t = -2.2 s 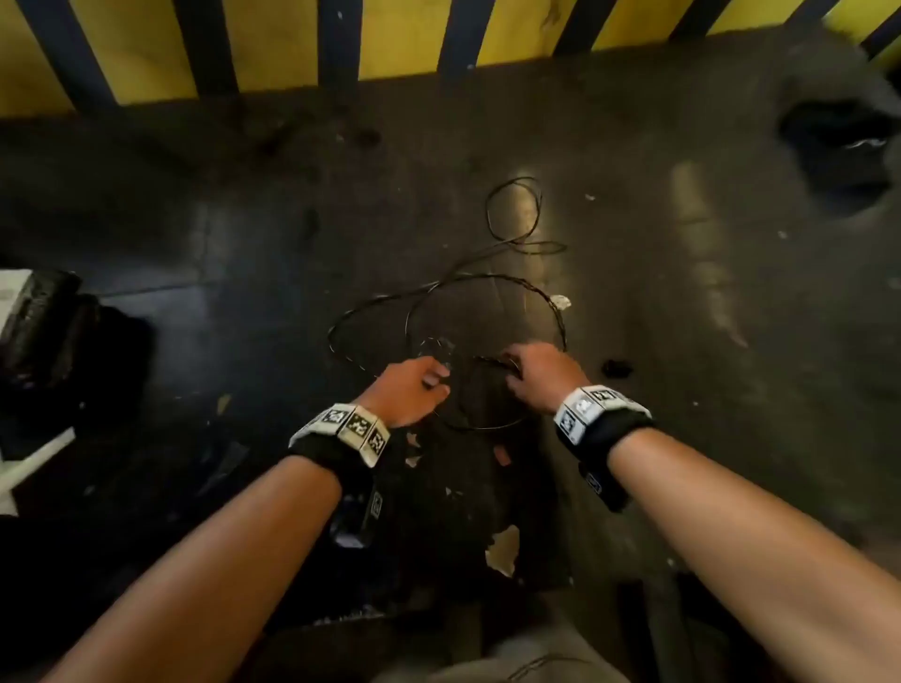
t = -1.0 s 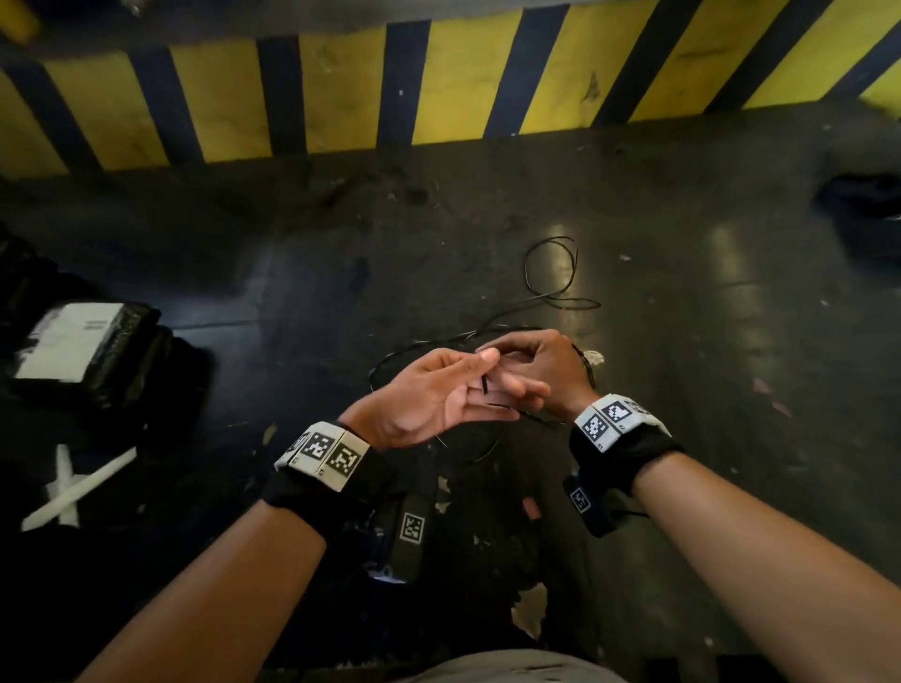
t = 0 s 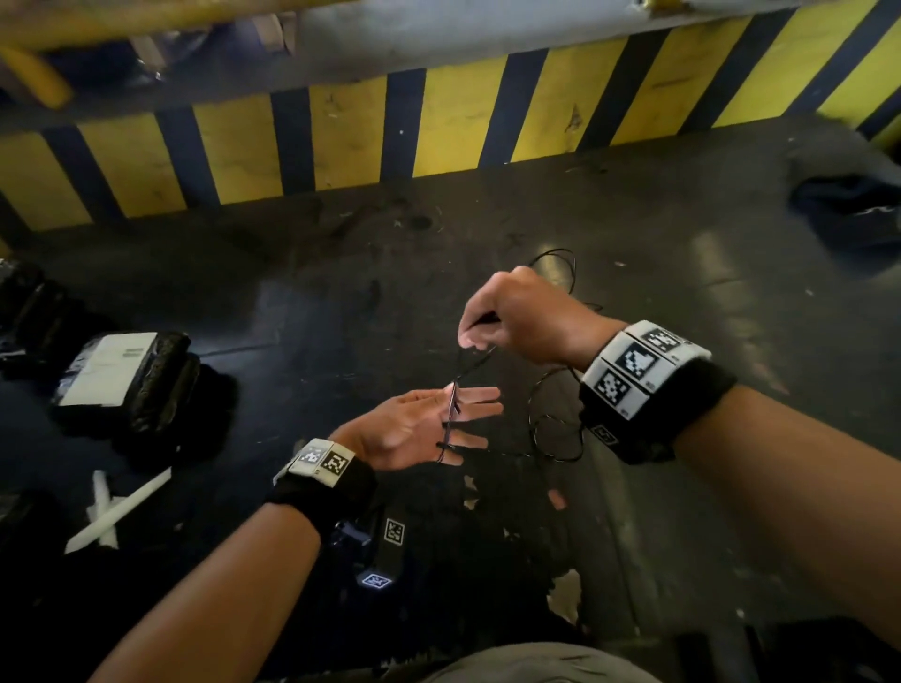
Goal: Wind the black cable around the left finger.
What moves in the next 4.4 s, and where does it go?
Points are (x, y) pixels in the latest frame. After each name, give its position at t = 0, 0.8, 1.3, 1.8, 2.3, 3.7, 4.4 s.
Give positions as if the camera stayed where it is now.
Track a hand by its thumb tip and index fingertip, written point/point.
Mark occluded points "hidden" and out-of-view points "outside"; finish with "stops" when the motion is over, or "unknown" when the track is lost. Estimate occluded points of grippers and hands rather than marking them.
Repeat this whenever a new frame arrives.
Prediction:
thin black cable: (507, 373) (484, 352) (488, 361) (469, 377) (433, 353) (435, 368) (431, 341)
left hand: (458, 387)/(493, 390) (442, 295)/(489, 291) (441, 338)/(472, 348) (426, 346)/(465, 349) (417, 303)/(470, 301) (411, 334)/(464, 337) (416, 286)/(452, 283)
right hand: (464, 337)/(463, 342) (456, 415)/(448, 418) (461, 384)/(460, 394) (438, 291)/(429, 296) (445, 390)/(429, 387) (438, 316)/(426, 313) (452, 424)/(439, 429)

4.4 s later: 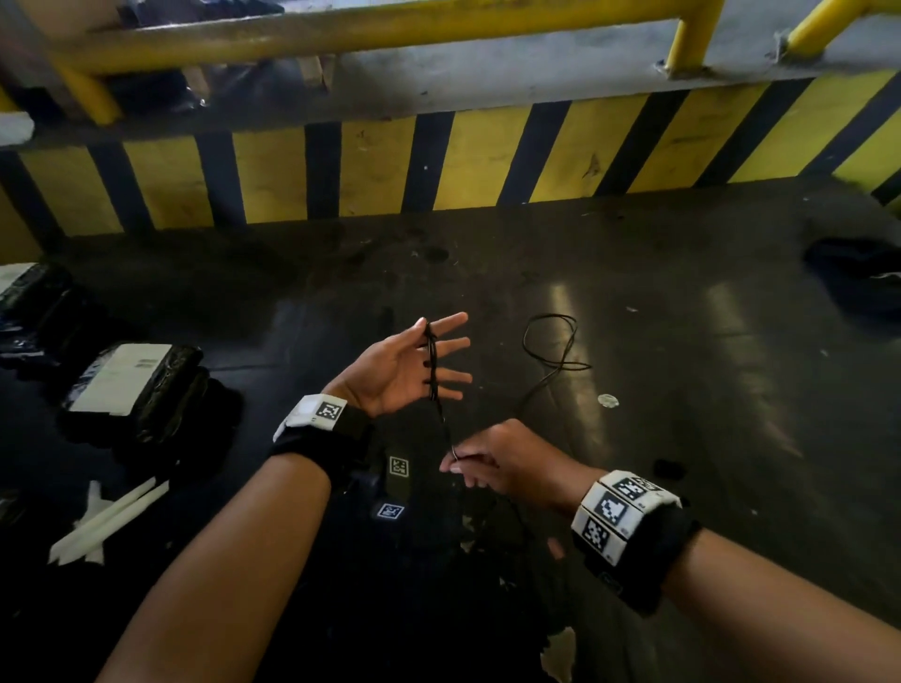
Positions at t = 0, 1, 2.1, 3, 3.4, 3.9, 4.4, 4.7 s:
thin black cable: (439, 377) (443, 415) (419, 411) (420, 398) (429, 360) (411, 418) (437, 431) (434, 399)
left hand: (428, 322)/(464, 322) (441, 385)/(491, 400) (420, 370)/(450, 385) (424, 349)/(479, 362) (418, 296)/(469, 299) (416, 378)/(447, 394) (443, 400)/(483, 416) (434, 353)/(492, 363)
right hand: (455, 464)/(440, 468) (457, 354)/(450, 349) (455, 425)/(456, 435) (451, 366)/(445, 378) (434, 450)/(424, 453) (461, 423)/(454, 434) (448, 329)/(443, 334) (456, 340)/(448, 343)

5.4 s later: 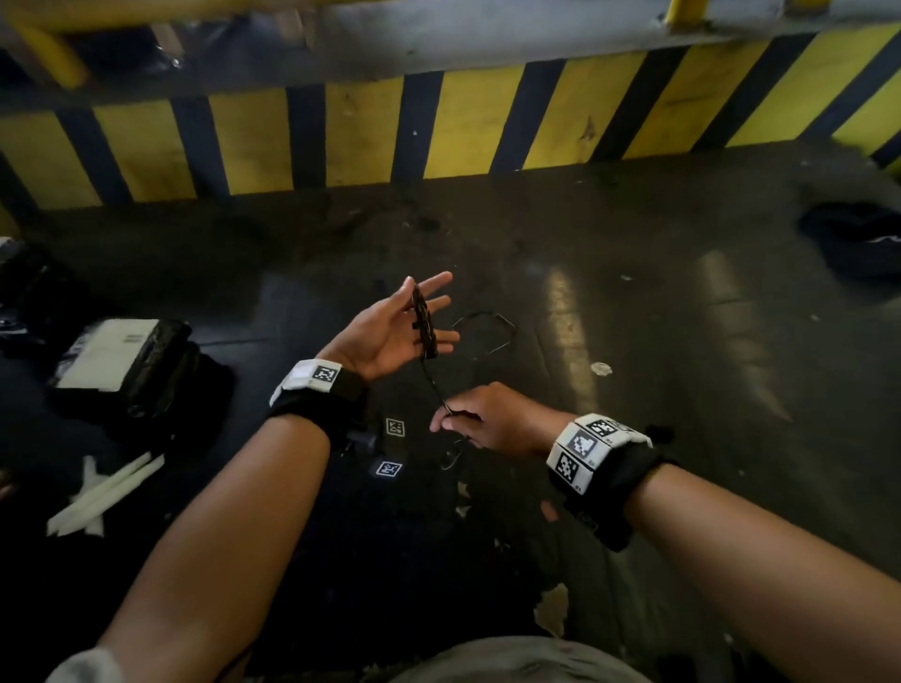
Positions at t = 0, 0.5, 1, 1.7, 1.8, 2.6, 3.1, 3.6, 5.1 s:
thin black cable: (427, 332) (426, 408) (427, 416) (412, 317) (412, 318) (425, 387) (406, 364) (412, 299) (428, 309)
left hand: (412, 281)/(449, 280) (444, 378)/(465, 392) (444, 382)/(481, 398) (412, 272)/(463, 266) (410, 270)/(450, 265) (440, 351)/(469, 354) (413, 324)/(465, 324) (411, 256)/(448, 251) (429, 269)/(479, 262)
right hand: (447, 419)/(434, 430) (469, 359)/(457, 371) (453, 337)/(435, 341) (423, 410)/(406, 413) (421, 415)/(404, 422) (426, 300)/(429, 293) (424, 292)/(429, 298) (432, 425)/(429, 430) (439, 396)/(432, 395)

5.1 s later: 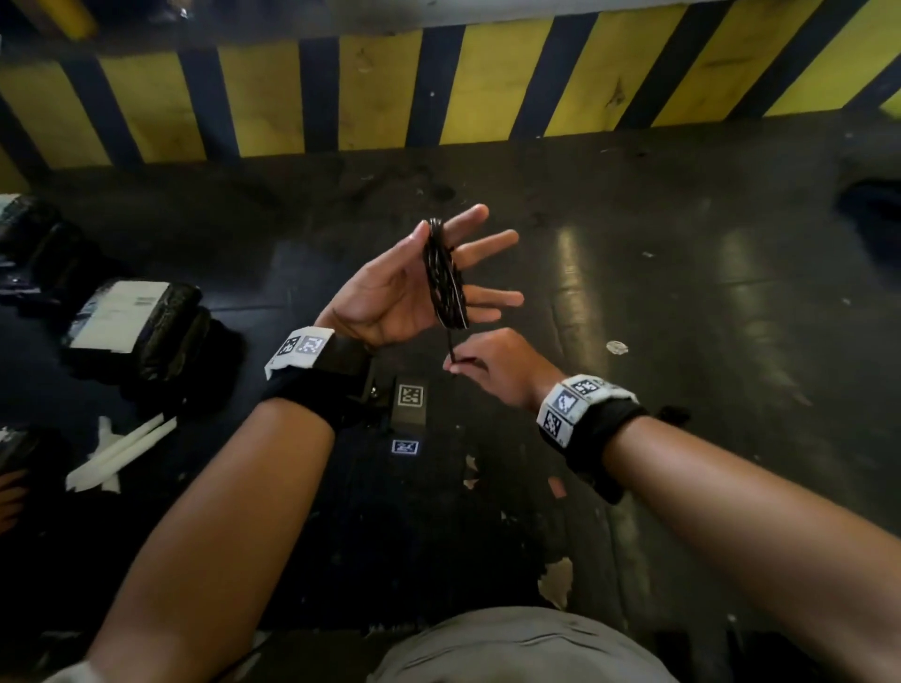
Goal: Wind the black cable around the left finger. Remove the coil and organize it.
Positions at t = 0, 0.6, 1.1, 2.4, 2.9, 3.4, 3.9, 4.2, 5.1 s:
thin black cable: (445, 277) (422, 302) (451, 357) (435, 292) (435, 305) (438, 321) (468, 327) (485, 340) (493, 359)
left hand: (449, 233)/(502, 227) (426, 259)/(451, 258) (472, 325)/(495, 333) (430, 250)/(473, 244) (416, 275)/(406, 294) (416, 292)/(401, 315) (436, 314)/(456, 330) (454, 334)/(475, 326) (480, 337)/(490, 349)
right hand: (452, 369)/(444, 367) (463, 372)/(457, 377) (487, 265)/(474, 267) (450, 345)/(442, 347) (456, 335)/(446, 348) (456, 326)/(458, 355) (490, 328)/(499, 344) (509, 343)/(524, 351) (509, 359)/(531, 334)

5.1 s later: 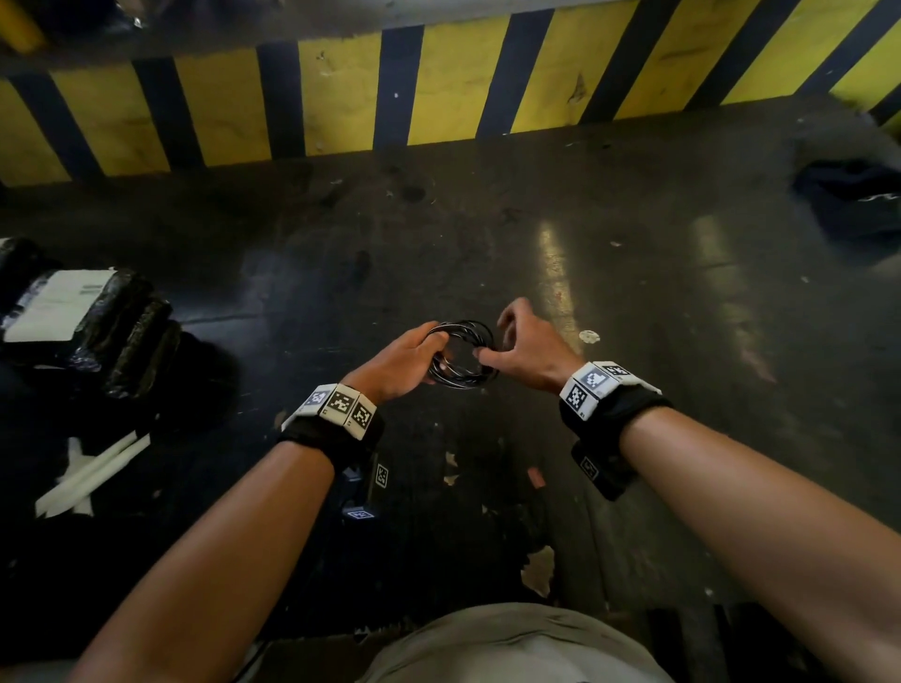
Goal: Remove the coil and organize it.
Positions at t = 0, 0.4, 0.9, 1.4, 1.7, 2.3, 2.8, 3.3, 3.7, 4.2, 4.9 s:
thin black cable: (462, 353) (464, 354) (492, 391) (550, 424) (630, 420) (660, 410) (653, 408) (651, 409) (643, 402) (644, 408) (635, 402)
left hand: (447, 332)/(458, 344) (448, 344)/(456, 358) (477, 382)/(482, 391) (546, 387)/(550, 406) (630, 382)/(614, 399) (664, 380)/(652, 390) (654, 377)/(645, 386) (653, 379)/(645, 385) (644, 371)/(642, 374) (644, 375)/(640, 378) (637, 372)/(634, 374)
right hand: (478, 353)/(499, 327) (475, 343)/(478, 347) (504, 380)/(507, 373) (560, 397)/(568, 408) (638, 399)/(642, 411) (692, 399)/(675, 409) (690, 385)/(678, 398) (684, 405)/(682, 403) (674, 388)/(668, 399) (676, 390)/(678, 393) (649, 391)/(647, 390)

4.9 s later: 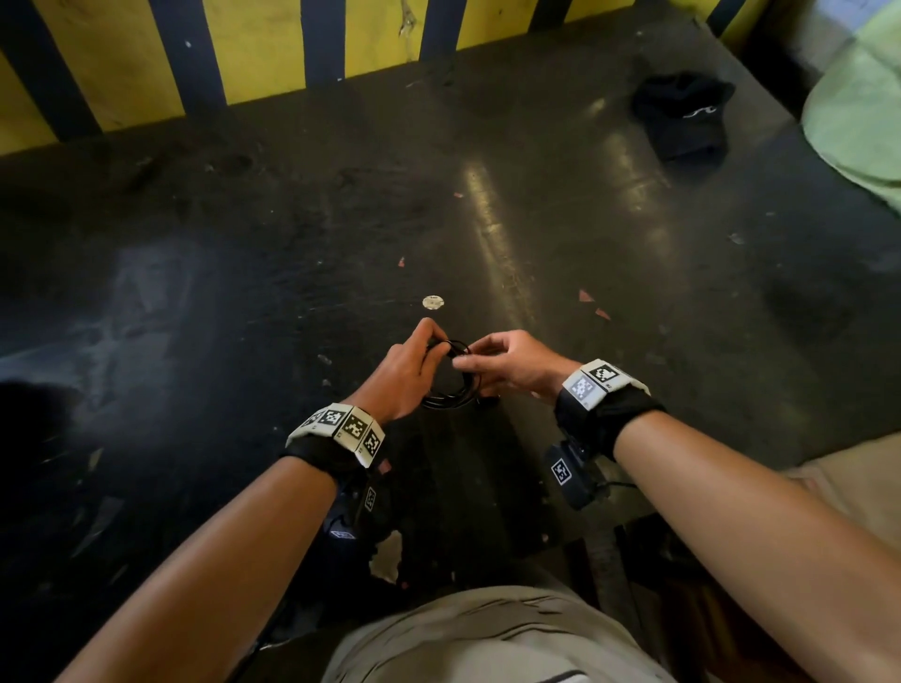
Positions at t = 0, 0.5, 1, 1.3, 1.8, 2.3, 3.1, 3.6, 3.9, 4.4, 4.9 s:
thin black cable: (448, 375) (447, 374) (448, 378) (452, 381) (445, 387) (448, 378) (445, 378) (448, 379) (447, 372) (440, 377) (435, 392)
left hand: (445, 343)/(444, 345) (447, 343)/(445, 342) (448, 347)/(447, 347) (446, 348)/(445, 349) (442, 356)/(442, 355) (445, 350)/(443, 350) (440, 351)/(436, 349) (440, 350)/(437, 348) (439, 344)/(436, 344) (431, 348)/(428, 350) (429, 364)/(428, 363)
right hand: (456, 362)/(463, 358) (461, 372)/(466, 353) (464, 374)/(466, 371) (463, 360)/(463, 376) (474, 367)/(469, 373) (458, 381)/(462, 369) (460, 371)/(470, 387) (458, 370)/(474, 388) (457, 369)/(460, 384) (483, 322)/(479, 356) (504, 404)/(500, 388)

